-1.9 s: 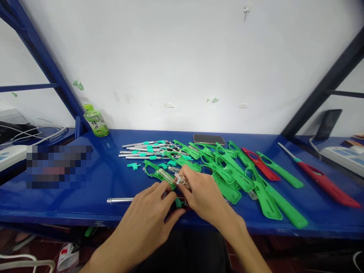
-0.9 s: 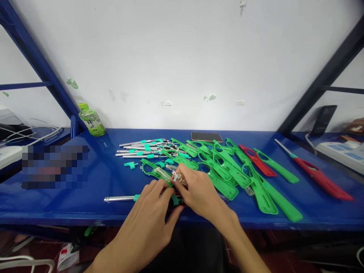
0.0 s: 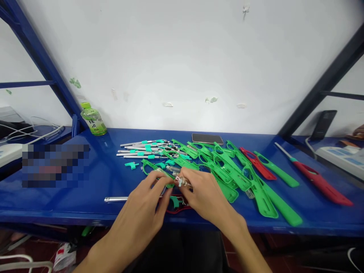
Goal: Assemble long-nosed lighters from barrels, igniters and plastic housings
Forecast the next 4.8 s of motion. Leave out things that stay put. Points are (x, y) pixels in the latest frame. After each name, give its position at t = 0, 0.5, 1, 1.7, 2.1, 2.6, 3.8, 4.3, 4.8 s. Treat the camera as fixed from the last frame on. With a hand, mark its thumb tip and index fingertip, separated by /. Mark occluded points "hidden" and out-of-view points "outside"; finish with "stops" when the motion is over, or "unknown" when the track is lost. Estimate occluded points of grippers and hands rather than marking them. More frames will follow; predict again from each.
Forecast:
clear lighter fuel tank: (182, 182) (187, 183) (194, 179) (197, 183) (195, 184) (195, 182) (187, 182) stops
right hand: (180, 180)/(185, 189) (183, 182)/(187, 191) (181, 182)/(190, 185) (191, 187)/(196, 187) (187, 187)/(188, 186) (188, 183)/(185, 185) (187, 178)/(182, 186) (187, 179)/(182, 186) (185, 181)/(180, 187)

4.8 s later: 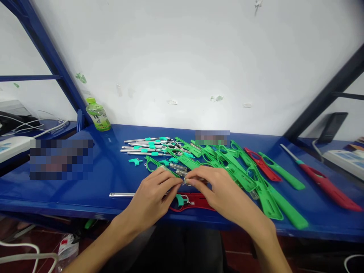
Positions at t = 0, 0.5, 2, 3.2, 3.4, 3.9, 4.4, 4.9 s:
clear lighter fuel tank: (192, 180) (195, 181) (195, 182) (195, 181) (198, 183) (203, 193) (204, 196) (202, 197)
left hand: (180, 184)/(185, 185) (180, 184)/(186, 182) (180, 185)/(184, 186) (178, 183)/(184, 183) (183, 194)/(188, 182) (189, 207)/(187, 194) (190, 206)/(187, 195) (190, 205)/(183, 202)
right hand: (189, 179)/(184, 184) (190, 181)/(186, 176) (189, 183)/(186, 186) (191, 184)/(186, 183) (192, 185)/(189, 184) (198, 194)/(195, 195) (200, 197)/(194, 198) (200, 198)/(195, 200)

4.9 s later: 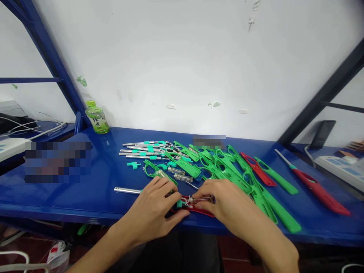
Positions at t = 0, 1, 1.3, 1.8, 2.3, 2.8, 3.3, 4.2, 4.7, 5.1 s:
red plastic housing cover: (257, 169) (257, 169) (257, 169) (257, 169) (257, 169) (257, 169) (261, 169) (237, 174) (203, 182) (201, 159)
left hand: (187, 209)/(180, 206) (184, 209)/(186, 205) (185, 211)/(184, 207) (185, 209)/(184, 208) (184, 207)/(186, 208) (181, 206)/(187, 207) (171, 188)/(178, 187) (158, 179)/(174, 162) (158, 183)/(176, 178) (163, 191)/(170, 189)
right hand: (197, 202)/(192, 203) (197, 202)/(193, 204) (199, 203)/(194, 206) (197, 202)/(192, 207) (204, 201)/(201, 209) (248, 178)/(243, 175) (267, 177)/(267, 176) unknown

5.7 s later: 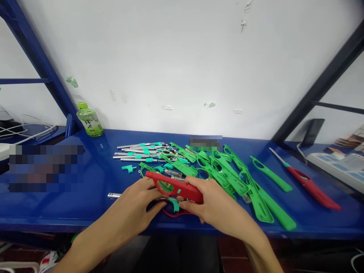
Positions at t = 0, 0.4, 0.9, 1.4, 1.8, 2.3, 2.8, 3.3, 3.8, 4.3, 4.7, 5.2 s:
red plastic housing cover: (177, 187) (176, 190) (176, 191) (176, 191) (175, 193) (175, 192) (195, 182) (189, 201) (184, 204) stops
left hand: (161, 199)/(172, 199) (165, 197)/(167, 203) (165, 197)/(167, 202) (164, 197)/(166, 203) (165, 197)/(165, 205) (164, 197)/(163, 207) (162, 196)/(168, 208) (154, 194)/(168, 184) (158, 196)/(165, 199) (157, 197)/(164, 199) (157, 195)/(165, 198) (155, 197)/(164, 201)
right hand: (183, 201)/(183, 202) (184, 201)/(188, 204) (183, 201)/(185, 205) (184, 204)/(188, 204) (184, 204)/(189, 205) (182, 201)/(190, 205) (195, 189)/(196, 186) (189, 211)/(194, 214) (190, 213)/(187, 202) (189, 214)/(185, 201) (188, 215)/(184, 201) (191, 211)/(186, 200)

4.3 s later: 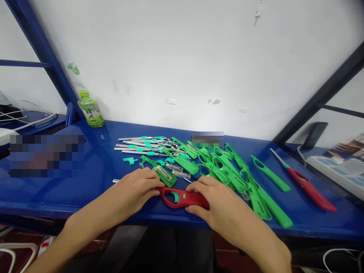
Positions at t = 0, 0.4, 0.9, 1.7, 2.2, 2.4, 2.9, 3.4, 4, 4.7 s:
red lighter body with metal barrel: (174, 199) (173, 199) (174, 199) (189, 186) (188, 192) (190, 198) (190, 206) (186, 189) (223, 159) (178, 193)
red plastic housing cover: (185, 198) (184, 199) (184, 199) (203, 187) (204, 193) (208, 199) (209, 207) (205, 193) (241, 168) (196, 195)
left hand: (158, 190)/(165, 192) (158, 188)/(165, 190) (155, 189)/(164, 194) (152, 174)/(159, 165) (160, 183)/(171, 175) (155, 182)/(173, 179) (159, 189)/(177, 186) (151, 172)/(169, 165) (133, 174)/(150, 180) (166, 197)/(178, 175)
right hand: (189, 207)/(185, 195) (188, 208)/(184, 195) (190, 205)/(186, 194) (206, 192)/(204, 190) (202, 196)/(199, 196) (203, 202)/(196, 191) (200, 213)/(194, 195) (232, 216)/(196, 172) (245, 183)/(252, 169) (196, 216)/(184, 174)

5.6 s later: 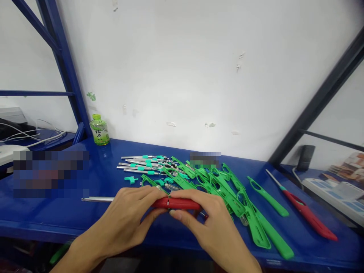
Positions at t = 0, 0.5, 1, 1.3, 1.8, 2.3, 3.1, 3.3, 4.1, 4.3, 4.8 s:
red lighter body with metal barrel: (168, 203) (143, 187) (135, 186) (135, 185) (136, 186) (137, 186) (137, 188) (137, 188) (156, 222) (159, 225) (159, 219)
red plastic housing cover: (179, 205) (158, 187) (149, 185) (149, 184) (150, 185) (151, 186) (150, 188) (150, 188) (169, 227) (171, 232) (171, 221)
left hand: (161, 204)/(164, 205) (147, 187)/(152, 182) (148, 188)/(141, 189) (147, 189)/(146, 177) (148, 190)/(147, 179) (148, 190)/(146, 183) (149, 192)/(144, 189) (150, 192)/(145, 187) (163, 231)/(167, 218) (162, 236)/(167, 223) (171, 207)/(182, 199)
right hand: (170, 211)/(167, 197) (187, 188)/(184, 194) (158, 209)/(153, 206) (160, 207)/(156, 209) (161, 205)/(157, 204) (162, 203)/(159, 206) (153, 213)/(151, 213) (158, 207)/(158, 209) (198, 182)/(200, 198) (195, 184)/(197, 199) (180, 195)/(182, 209)

